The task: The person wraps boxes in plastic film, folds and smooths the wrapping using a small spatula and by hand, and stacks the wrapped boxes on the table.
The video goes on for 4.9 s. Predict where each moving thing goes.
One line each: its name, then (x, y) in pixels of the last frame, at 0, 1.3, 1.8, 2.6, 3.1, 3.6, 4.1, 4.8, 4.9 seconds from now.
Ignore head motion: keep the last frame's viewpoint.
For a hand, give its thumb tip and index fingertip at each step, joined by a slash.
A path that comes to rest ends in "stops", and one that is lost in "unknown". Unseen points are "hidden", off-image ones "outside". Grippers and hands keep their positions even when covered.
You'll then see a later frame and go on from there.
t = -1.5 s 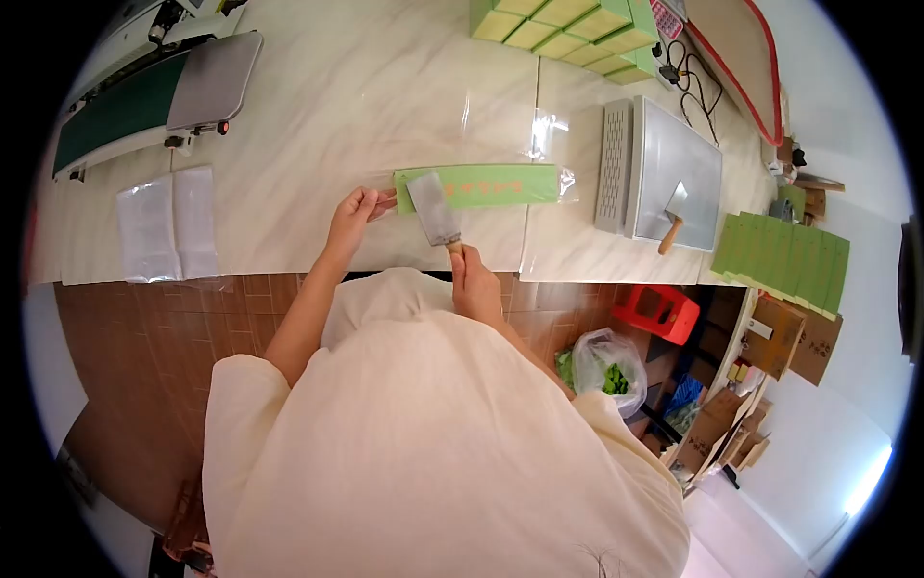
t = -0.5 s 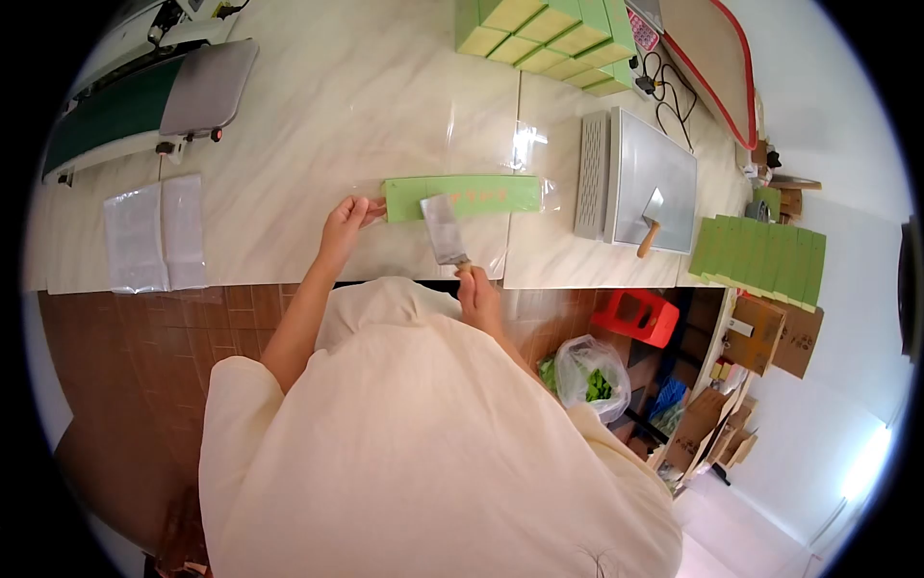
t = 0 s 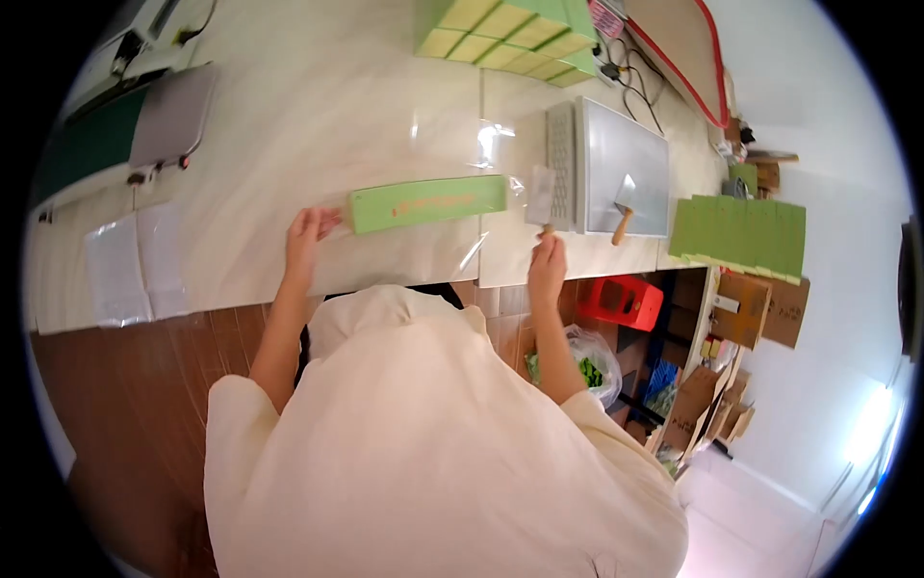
green box with yellow ends in clear film: (429, 201) (452, 197) (471, 201) (498, 181) (503, 183) (482, 180) (494, 177) stops
metal spatula with wooden handle: (543, 210) (608, 184) stops
metal spatula with wooden handle: (625, 207) (625, 207) (625, 207) (625, 207) (626, 202) (576, 212) (565, 211) (540, 202) (540, 202)
left hand: (313, 207)/(327, 212) (316, 237)/(346, 219) (360, 199)/(380, 184) (452, 165)/(419, 137) (521, 187)/(509, 185) (491, 175)/(484, 176) (509, 181)/(500, 172) (489, 181)/(486, 175) (491, 179)/(486, 172)
right hand: (546, 237)/(537, 238) (437, 215)/(441, 174) (469, 207)/(476, 170) (583, 193)/(601, 179) (624, 216)/(627, 221) (605, 229)/(609, 221) (592, 228)/(595, 225) (567, 221)/(568, 209) (567, 223)/(568, 210)

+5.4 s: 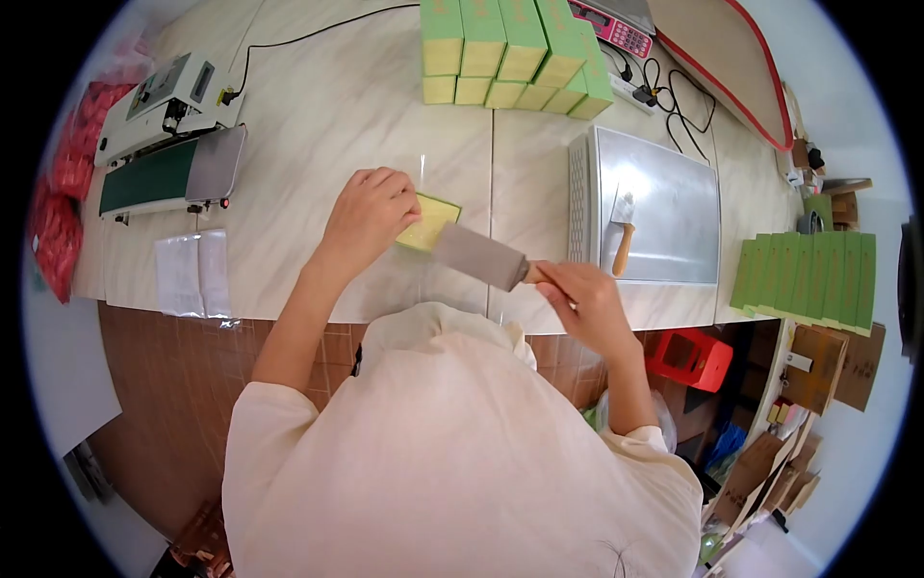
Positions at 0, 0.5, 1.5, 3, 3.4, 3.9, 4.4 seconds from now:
green box with yellow ends in clear film: (420, 220) (415, 217) (420, 222) (527, 232) (441, 246) (429, 203) (422, 209)
metal spatula with wooden handle: (495, 263) (470, 241) (463, 226) (652, 252) stops
left hand: (414, 216)/(407, 213) (409, 212)/(410, 198) (417, 221)/(422, 208) (499, 280)/(488, 234) (377, 209)/(391, 183) (355, 186)/(357, 167) (449, 232)/(431, 234)
right hand: (539, 284)/(540, 269) (513, 262)/(514, 249) (503, 236)/(502, 234) (504, 262)/(561, 240) (441, 280)/(481, 226) (513, 235)/(548, 197) (622, 235)/(631, 235)

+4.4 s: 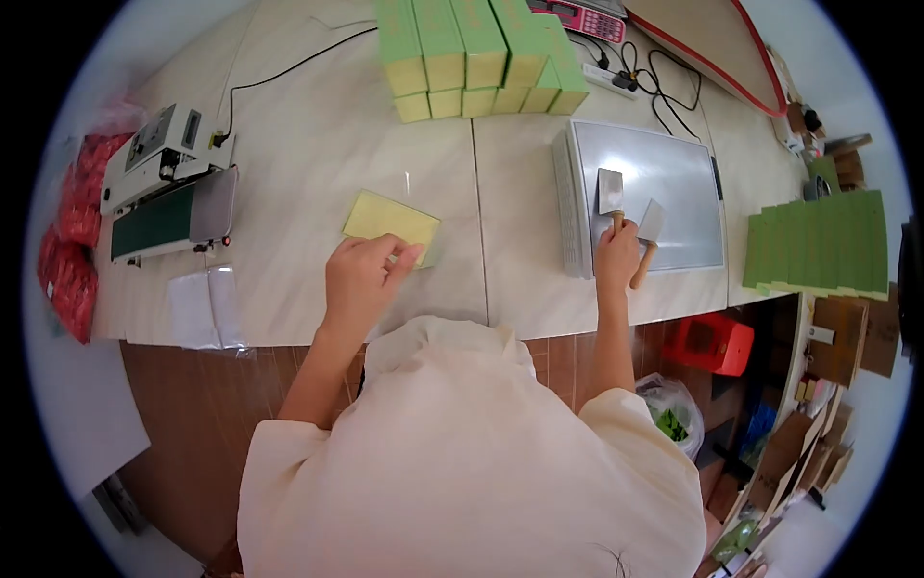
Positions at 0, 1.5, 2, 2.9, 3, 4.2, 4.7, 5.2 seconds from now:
metal spatula with wooden handle: (612, 204) (442, 235) (486, 224) (392, 246) (391, 248) (387, 277) (410, 253) (467, 276)
left hand: (415, 249)/(401, 254) (384, 228)/(388, 223) (383, 234)/(382, 228) (379, 262)/(381, 246) (379, 250)/(379, 245) (376, 215)/(373, 201) (322, 207)/(363, 188) (318, 211)/(368, 191)
right hand: (611, 228)/(621, 227) (487, 257)/(493, 244) (525, 254)/(532, 241) (441, 266)/(444, 253) (440, 265)/(442, 254) (441, 289)/(441, 274) (459, 278)/(463, 268) (509, 303)/(511, 287)

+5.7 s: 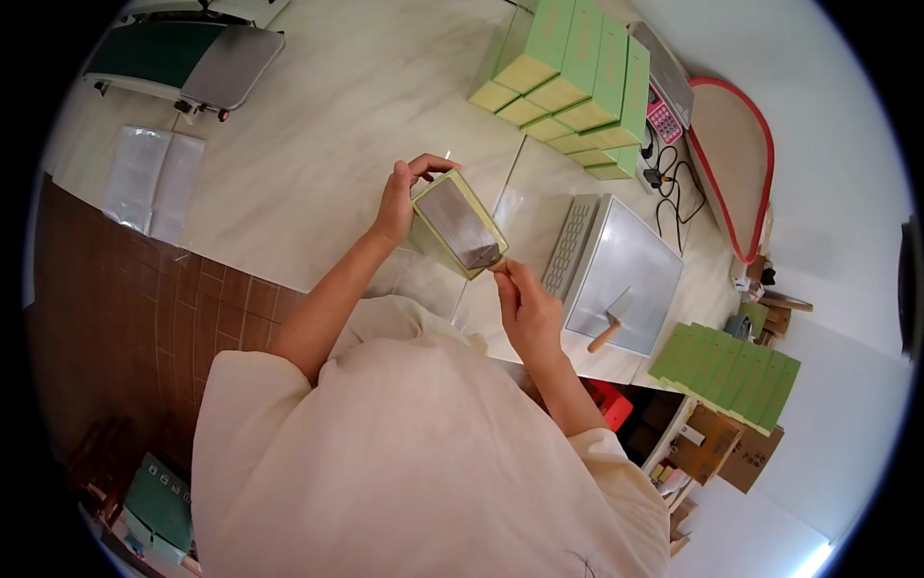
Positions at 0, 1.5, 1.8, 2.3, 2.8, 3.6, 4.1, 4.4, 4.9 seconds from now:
green box with yellow ends in clear film: (453, 224) (454, 226) (451, 225) (440, 216) (423, 227) (480, 239) (493, 250) (502, 256) (487, 248)
metal spatula with wooden handle: (469, 237) (614, 254) (619, 272) (612, 278) stops
left hand: (398, 158)/(455, 172) (439, 177)/(443, 163) (461, 201)/(455, 159) (379, 200)/(386, 196) (373, 181)/(413, 182) (485, 204)/(477, 152) (530, 265)/(505, 247) (535, 263)/(521, 254) (511, 236)/(499, 233)
right hand: (498, 276)/(505, 267) (622, 289)/(612, 293) (622, 287)/(615, 291) (460, 253)/(510, 210) (479, 317)/(545, 264) (497, 271)/(544, 241) (632, 324)/(643, 321) (605, 331)/(614, 336) (624, 334)/(624, 336)

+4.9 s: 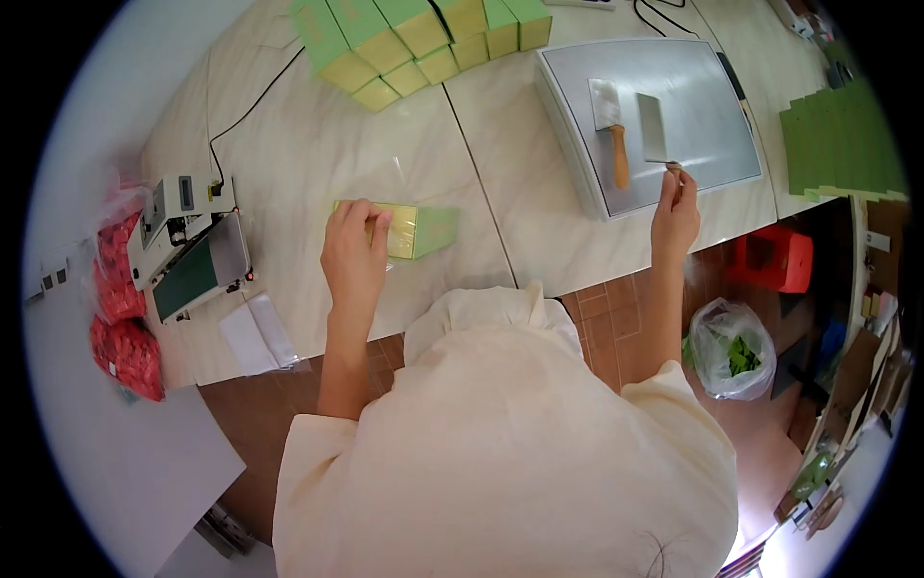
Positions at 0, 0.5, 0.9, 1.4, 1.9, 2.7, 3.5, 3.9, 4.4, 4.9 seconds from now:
green box with yellow ends in clear film: (400, 230) (387, 231) (371, 227) (376, 227) (385, 228) (373, 232) (375, 231) (384, 213) (495, 168) (389, 222)
metal spatula with wooden handle: (658, 147) (465, 245) (424, 248) (418, 248) (443, 263) (411, 230) (562, 171) (671, 152) (666, 159) (666, 159)
left hand: (385, 213)/(374, 220) (386, 216)/(375, 221) (393, 264)/(383, 248) (371, 237)/(361, 237) (374, 229)/(366, 227) (368, 209)/(361, 194) (336, 245)/(288, 196) (386, 239)/(357, 186) (492, 237)/(457, 183) (320, 232)/(354, 199)
right hand: (670, 178)/(679, 178) (513, 258)/(511, 243) (467, 261)/(468, 253) (462, 272)/(459, 246) (492, 280)/(492, 261) (455, 239)/(460, 231) (605, 180)/(604, 181) (676, 168)/(683, 172) (469, 220)/(514, 170) (434, 257)/(439, 188)

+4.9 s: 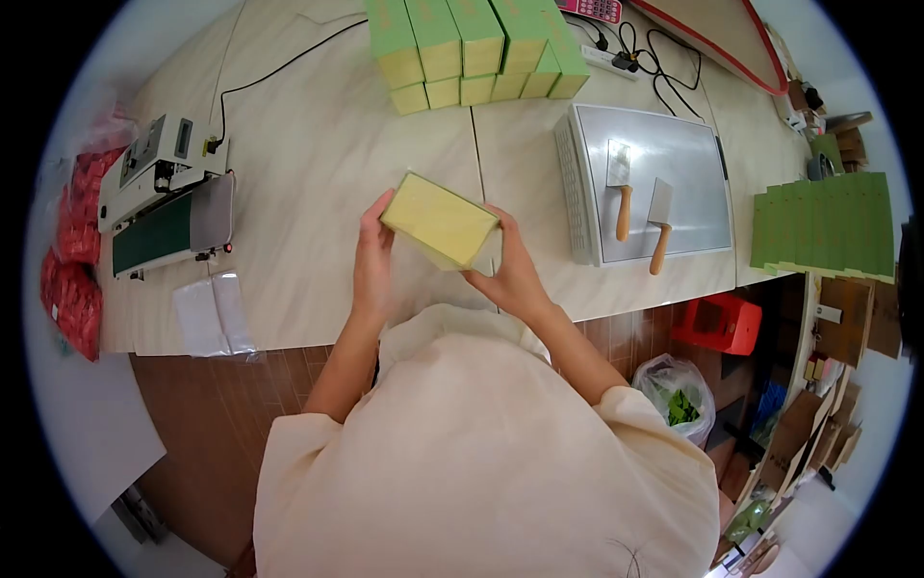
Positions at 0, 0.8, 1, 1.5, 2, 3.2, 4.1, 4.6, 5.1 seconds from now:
green box with yellow ends in clear film: (439, 223) (427, 220) (427, 220) (429, 221) (427, 220) (411, 224) (407, 226) (404, 233) (407, 222)
metal spatula with wooden handle: (621, 185) (621, 181) (621, 182) (523, 261) (495, 257) (484, 213) (435, 244) (493, 258) (434, 264)
left hand: (363, 214)/(393, 191) (460, 237)/(438, 248) (462, 239)/(446, 243) (435, 230)/(422, 231) (416, 224)/(414, 217) (387, 238)/(400, 223) (407, 231)/(401, 234) (407, 225)/(396, 224) (401, 201)/(396, 189)
right hand: (463, 267)/(488, 204) (617, 198)/(632, 201) (621, 199)/(631, 204) (563, 282)/(570, 267) (532, 282)/(539, 273) (520, 242)/(526, 231) (475, 258)/(477, 251) (534, 280)/(537, 268) (480, 279)/(483, 266)

